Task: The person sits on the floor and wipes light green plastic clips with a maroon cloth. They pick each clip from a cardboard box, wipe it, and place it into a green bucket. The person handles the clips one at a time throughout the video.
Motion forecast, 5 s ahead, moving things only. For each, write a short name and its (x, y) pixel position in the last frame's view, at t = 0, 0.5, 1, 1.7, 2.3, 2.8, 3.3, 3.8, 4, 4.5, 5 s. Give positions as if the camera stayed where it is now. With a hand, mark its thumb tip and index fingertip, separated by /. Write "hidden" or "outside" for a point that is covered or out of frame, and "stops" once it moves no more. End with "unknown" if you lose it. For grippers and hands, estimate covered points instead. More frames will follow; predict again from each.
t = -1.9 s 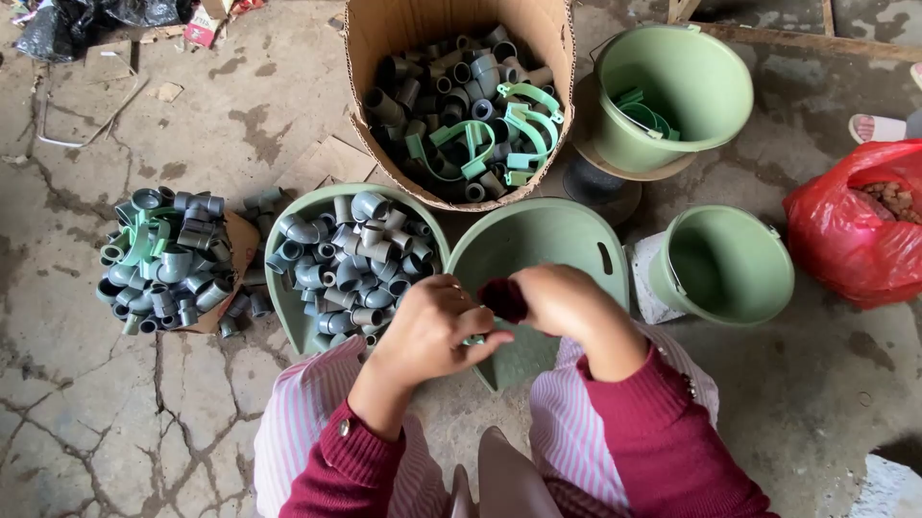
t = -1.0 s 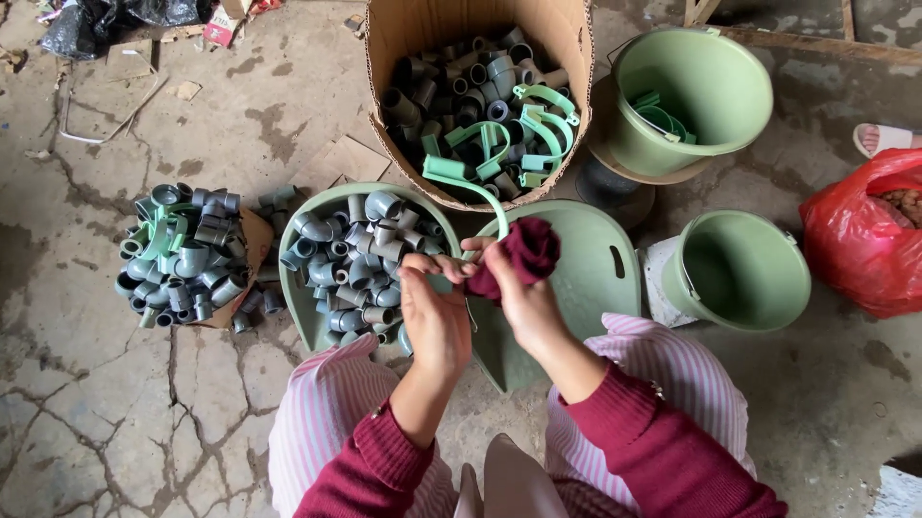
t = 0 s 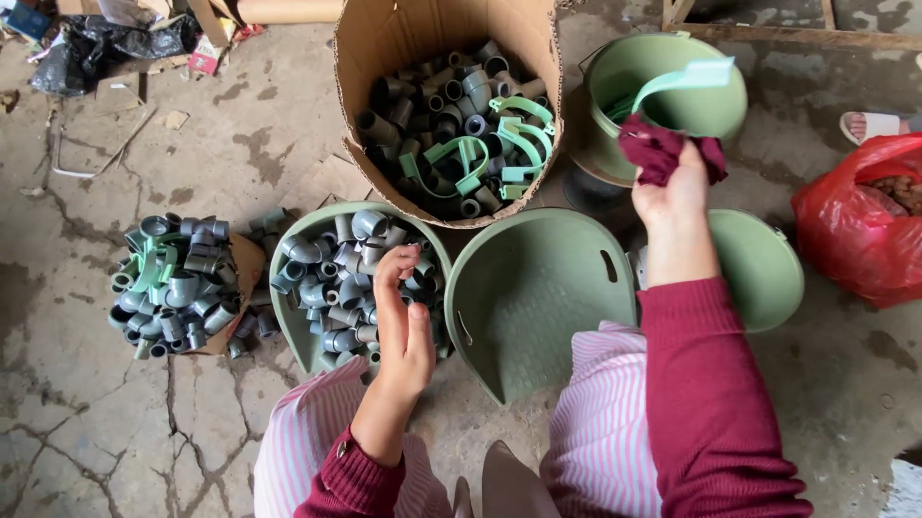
maroon cloth: (663, 151) (502, 179) (473, 180) (464, 315) (669, 188) (700, 139) (597, 168) (436, 292) (449, 290) (537, 248) (569, 247)
light green plastic clip: (674, 82) (662, 163) (662, 163) (662, 163) (656, 170) (648, 118) hidden hidden hidden hidden hidden
light green plastic clip: (464, 152) (464, 152) (450, 148) (423, 245) (511, 275) (497, 265) (474, 261) (448, 251) (431, 329) (486, 333) (502, 313)
left hand: (412, 306)/(413, 263) (421, 268)/(430, 244) (398, 248)/(411, 232) (436, 251)/(440, 230) (517, 295)/(533, 307) (502, 284)/(516, 295) (461, 260)/(494, 283) (410, 270)/(451, 308) (391, 318)/(445, 348) (486, 347)/(476, 380) (493, 310)/(490, 355)
right hand: (670, 129)/(672, 134) (500, 150)/(495, 156) (455, 163)/(463, 170) (482, 310)/(479, 305) (645, 187)/(655, 179) (693, 115)/(684, 108) (647, 119)/(594, 124) (415, 309)/(411, 272) (432, 300)/(429, 268) (531, 239)/(521, 255) (596, 213)/(558, 242)

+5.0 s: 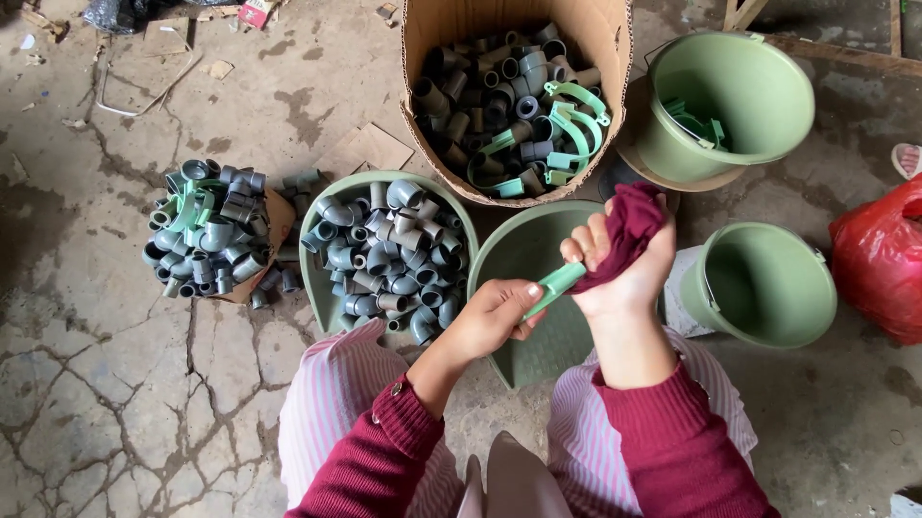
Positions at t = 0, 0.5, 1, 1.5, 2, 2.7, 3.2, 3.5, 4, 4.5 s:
maroon cloth: (628, 230) (542, 279) (557, 283) (558, 269) (530, 275) (545, 282) (555, 247) (544, 230) (542, 250) (590, 225)
light green plastic clip: (556, 285) (493, 285) (492, 299) (494, 296) (492, 308) (498, 306) (490, 245) (508, 262) (476, 251) (503, 266)
left hand: (543, 282)/(534, 326) (499, 265)/(491, 291) (487, 287)/(480, 306) (490, 285)/(478, 304) (499, 289)/(485, 308) (501, 297)/(488, 311) (502, 281)/(496, 273) (518, 290)/(511, 288) (506, 281)/(505, 276) (506, 291)/(494, 295)
right hand: (661, 199)/(617, 224) (528, 288)/(506, 255) (533, 292)/(511, 258) (518, 286)/(514, 237) (503, 304)/(494, 255) (524, 303)/(509, 256) (531, 235)/(534, 195) (535, 240)/(542, 218) (517, 255)/(520, 216) (589, 217)/(602, 188)

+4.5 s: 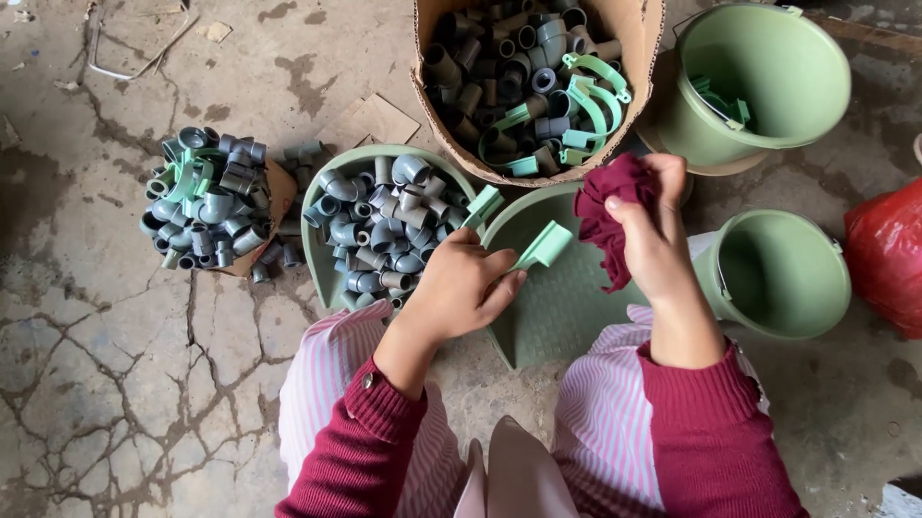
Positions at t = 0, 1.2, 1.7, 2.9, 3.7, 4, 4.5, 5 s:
maroon cloth: (612, 209) (566, 288) (583, 274) (522, 266) (518, 279) (538, 282) (554, 305) (533, 307)
light green plastic clip: (519, 249) (506, 286) (521, 292) (538, 193) (490, 244) (482, 266) (503, 280) (472, 275)
left hand: (520, 276)/(507, 280) (517, 318)/(484, 327) (525, 314)/(486, 325) (503, 230)/(514, 213) (464, 210)/(479, 234) (440, 197)/(467, 231) (458, 222)/(503, 239) (445, 219)/(472, 261)
right hand: (612, 200)/(627, 169) (584, 294)/(564, 288) (595, 288)/(575, 275) (523, 269)/(512, 260) (507, 287)/(531, 284) (520, 297)/(522, 273) (532, 319)/(536, 295) (497, 303)/(491, 291)

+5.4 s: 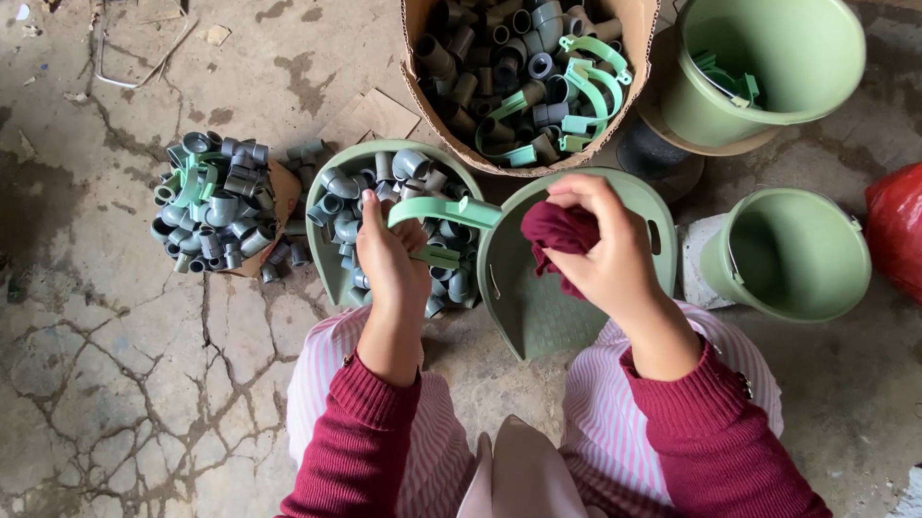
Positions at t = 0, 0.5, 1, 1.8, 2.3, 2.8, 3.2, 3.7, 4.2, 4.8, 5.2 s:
maroon cloth: (559, 237) (537, 253) (553, 236) (513, 315) (518, 309) (523, 302) (532, 297) (554, 255) (535, 258) (678, 190) (720, 130)
light green plastic clip: (436, 211) (470, 231) (463, 257) (455, 298) (466, 297) (473, 300) (476, 278) (477, 241) (475, 232) (677, 35) (804, 39)
left hand: (368, 191)/(390, 231) (432, 194)/(440, 241) (422, 196)/(417, 246) (443, 227)/(444, 263) (456, 241)/(456, 272) (460, 242)/(456, 273) (469, 235)/(455, 272) (438, 200)/(444, 230) (440, 209)/(444, 246) (433, 196)/(433, 180) (476, 203)/(471, 189)
right hand: (544, 242)/(547, 185) (528, 250)/(519, 226) (538, 243)/(530, 209) (481, 324)/(467, 310) (486, 316)/(477, 299) (490, 308)/(482, 290) (509, 313)/(499, 300) (540, 204)/(507, 205) (516, 264)/(523, 243) (671, 116)/(661, 126) (771, 87)/(749, 92)

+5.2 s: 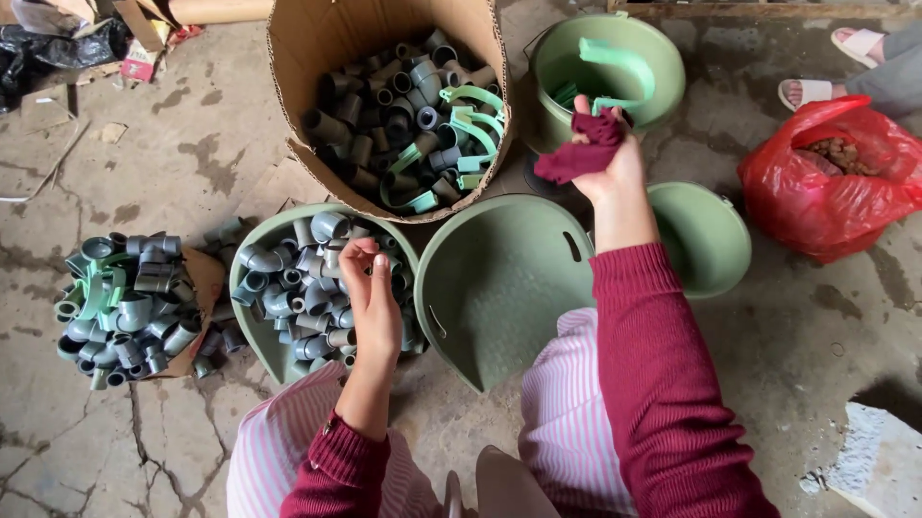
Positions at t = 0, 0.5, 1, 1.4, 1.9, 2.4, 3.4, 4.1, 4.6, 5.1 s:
maroon cloth: (583, 148) (447, 200) (420, 209) (425, 226) (427, 336) (426, 303) (434, 313) (435, 305) (450, 304) (428, 322)
light green plastic clip: (622, 66) (590, 103) hidden hidden hidden hidden hidden hidden hidden hidden
light green plastic clip: (405, 177) (405, 177) (391, 176) (361, 177) (364, 256) (387, 255) (388, 266) (395, 264) (422, 282) (419, 253)
left hand: (376, 257)/(369, 244) (397, 253)/(391, 242) (395, 253)/(392, 245) (356, 246)/(357, 226) (333, 263)/(361, 263) (367, 261)/(393, 262) (361, 274)/(390, 267) (400, 279)/(414, 278) (380, 294)/(407, 303) (386, 280)/(412, 297)
right hand: (612, 107)/(596, 113) (422, 171)/(423, 149) (419, 211)/(422, 209) (398, 232)/(390, 206) (395, 325)/(395, 307) (418, 297)/(409, 282) (415, 306)/(410, 293) (414, 278)/(406, 257) (411, 289)/(403, 255) (397, 301)/(394, 289)

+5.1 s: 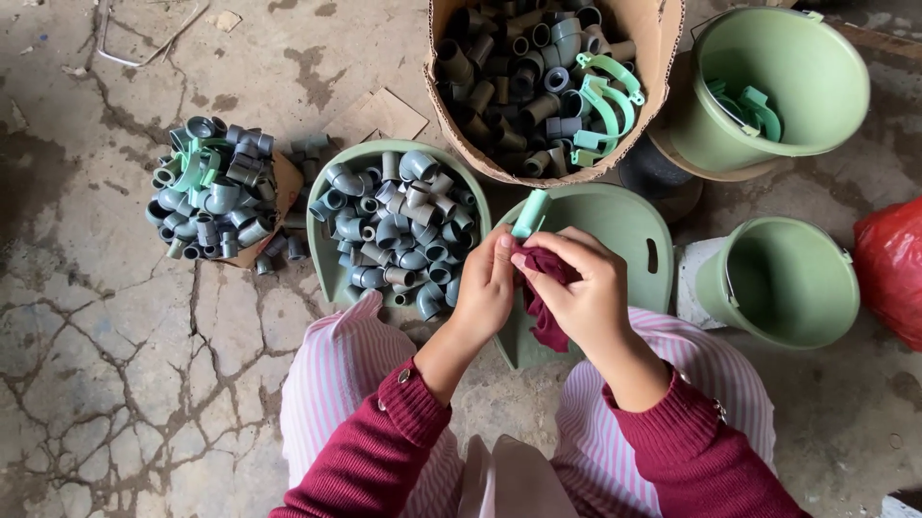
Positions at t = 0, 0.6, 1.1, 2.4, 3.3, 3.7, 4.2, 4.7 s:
maroon cloth: (545, 288) (588, 264) (585, 263) (593, 259) (582, 260) (583, 276) (541, 287) (537, 272)
light green plastic clip: (530, 217) (542, 237) (536, 242) (557, 263) (551, 249) (541, 221) (515, 215) (490, 215)
left hand: (503, 234)/(521, 259) (518, 233)/(526, 278) (514, 232)/(520, 279) (546, 295)/(538, 290) (537, 277)/(536, 275) (531, 255)/(527, 266) (506, 233)/(508, 201) (469, 207)/(488, 203)
right hand: (517, 259)/(521, 245) (560, 241)/(588, 208) (556, 227)/(567, 210) (568, 203)/(564, 208) (576, 195)/(564, 202) (573, 192)/(545, 202) (510, 261)/(508, 251) (525, 269)/(512, 243)

